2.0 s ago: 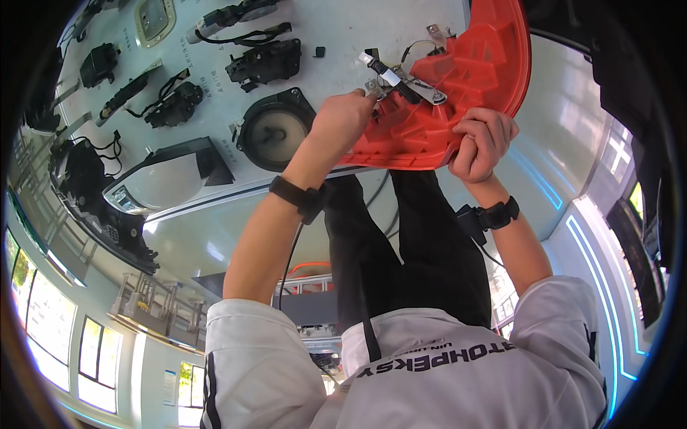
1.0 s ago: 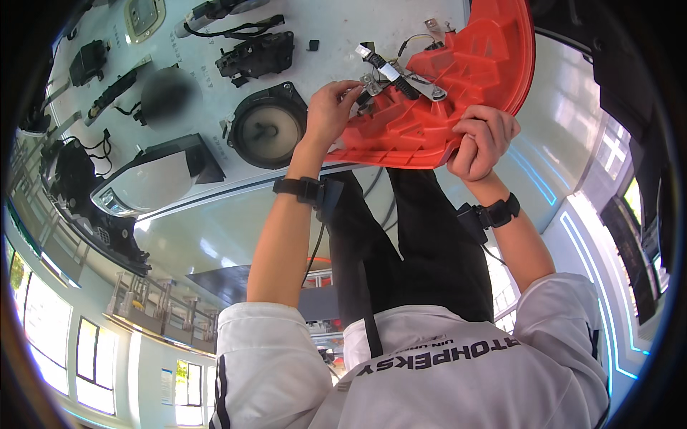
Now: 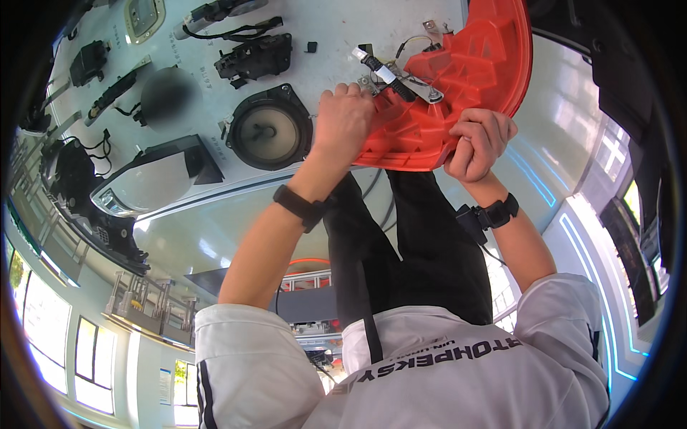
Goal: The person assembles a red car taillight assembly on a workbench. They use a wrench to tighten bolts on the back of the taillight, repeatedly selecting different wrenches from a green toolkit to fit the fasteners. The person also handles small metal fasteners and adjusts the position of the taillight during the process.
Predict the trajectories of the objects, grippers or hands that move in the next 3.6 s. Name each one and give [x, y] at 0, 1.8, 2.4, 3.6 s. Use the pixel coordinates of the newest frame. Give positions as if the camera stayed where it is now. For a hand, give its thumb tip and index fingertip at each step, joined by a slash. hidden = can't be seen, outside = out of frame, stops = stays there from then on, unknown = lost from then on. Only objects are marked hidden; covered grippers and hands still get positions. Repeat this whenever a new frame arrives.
L-shaped metal hex key: hidden [357, 83] [355, 97] [369, 80]
left hand: [361, 109]/[362, 101] [360, 90]/[370, 93] [357, 99]/[356, 93] [373, 87]/[365, 89]

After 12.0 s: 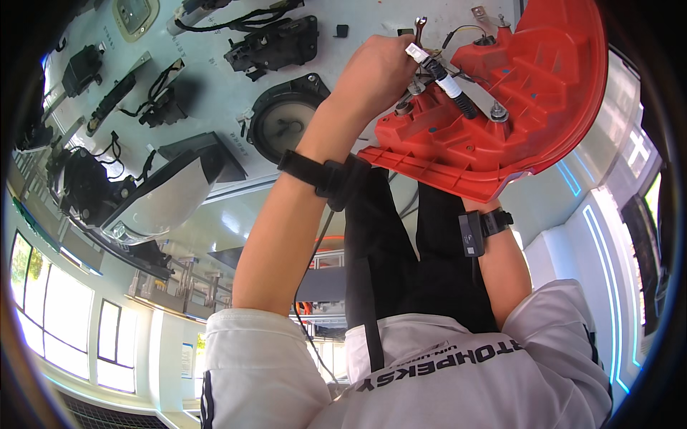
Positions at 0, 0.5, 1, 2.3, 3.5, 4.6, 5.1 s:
silver combination wrench: [419, 36] [437, 38] [468, 78] [440, 30] [451, 73] [360, 72] [423, 30]
left hand: [426, 55]/[413, 57] [444, 57]/[425, 64] [459, 86]/[437, 88] [438, 54]/[419, 51] [442, 88]/[436, 80] [372, 64]/[383, 63] [432, 51]/[421, 49]

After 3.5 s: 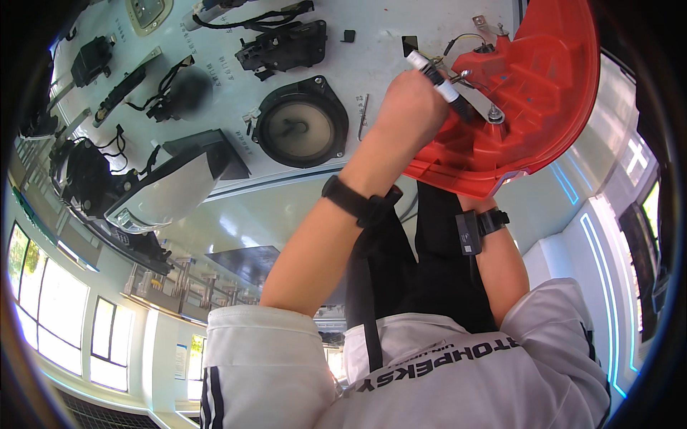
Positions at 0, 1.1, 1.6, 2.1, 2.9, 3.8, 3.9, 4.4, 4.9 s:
silver combination wrench: [453, 79] [367, 75] [427, 38] [452, 46] [464, 93] [381, 109] [376, 100] [416, 42] [447, 44]
left hand: [444, 93]/[439, 85] [379, 69]/[389, 68] [436, 58]/[425, 56] [451, 67]/[432, 68] [452, 101]/[438, 98] [384, 95]/[406, 97] [381, 85]/[402, 87] [415, 70]/[413, 66] [433, 69]/[424, 66]

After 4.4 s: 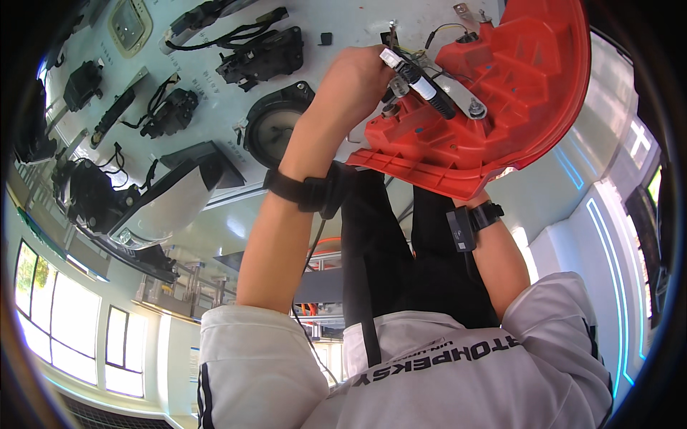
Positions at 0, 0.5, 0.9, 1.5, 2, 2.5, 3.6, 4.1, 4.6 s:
silver combination wrench: [392, 39] [425, 37] [419, 33] [456, 57] [456, 71] [443, 87] [531, 188] [549, 122] [561, 134]
left hand: [393, 68]/[391, 63] [413, 64]/[404, 61] [414, 60]/[405, 57] [436, 80]/[424, 75] [443, 86]/[426, 83] [431, 96]/[423, 90] [486, 196]/[491, 181] [469, 126]/[456, 100] [464, 122]/[441, 97]

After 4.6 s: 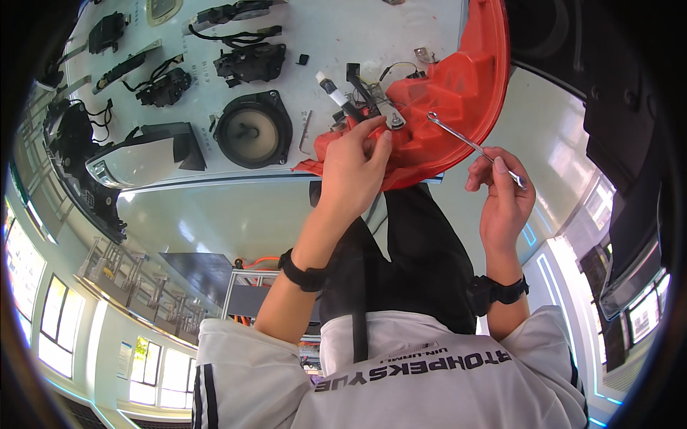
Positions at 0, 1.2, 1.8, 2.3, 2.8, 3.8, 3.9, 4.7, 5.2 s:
red car taillight assembly: [429, 120] [396, 151] [396, 151] [396, 151] [396, 151] [396, 151] [396, 151] hidden hidden
silver combination wrench: [476, 148] [322, 221] [284, 177] [284, 96] [293, 206] [128, 327] [118, 315] [52, 275] [26, 226]
left hand: [391, 137]/[379, 119] [311, 235]/[315, 233] [282, 205]/[290, 198] [280, 121]/[286, 122] [287, 208]/[295, 204] [136, 336]/[132, 329] [132, 329]/[128, 321] [50, 277]/[53, 273] [26, 234]/[29, 235]
right hand: [500, 160]/[484, 149] [333, 212]/[320, 214] [364, 198]/[355, 195] [407, 185]/[398, 182] [407, 169]/[401, 169] [271, 201]/[278, 200] [237, 191]/[246, 192] [75, 195]/[80, 191] [56, 151]/[60, 149]

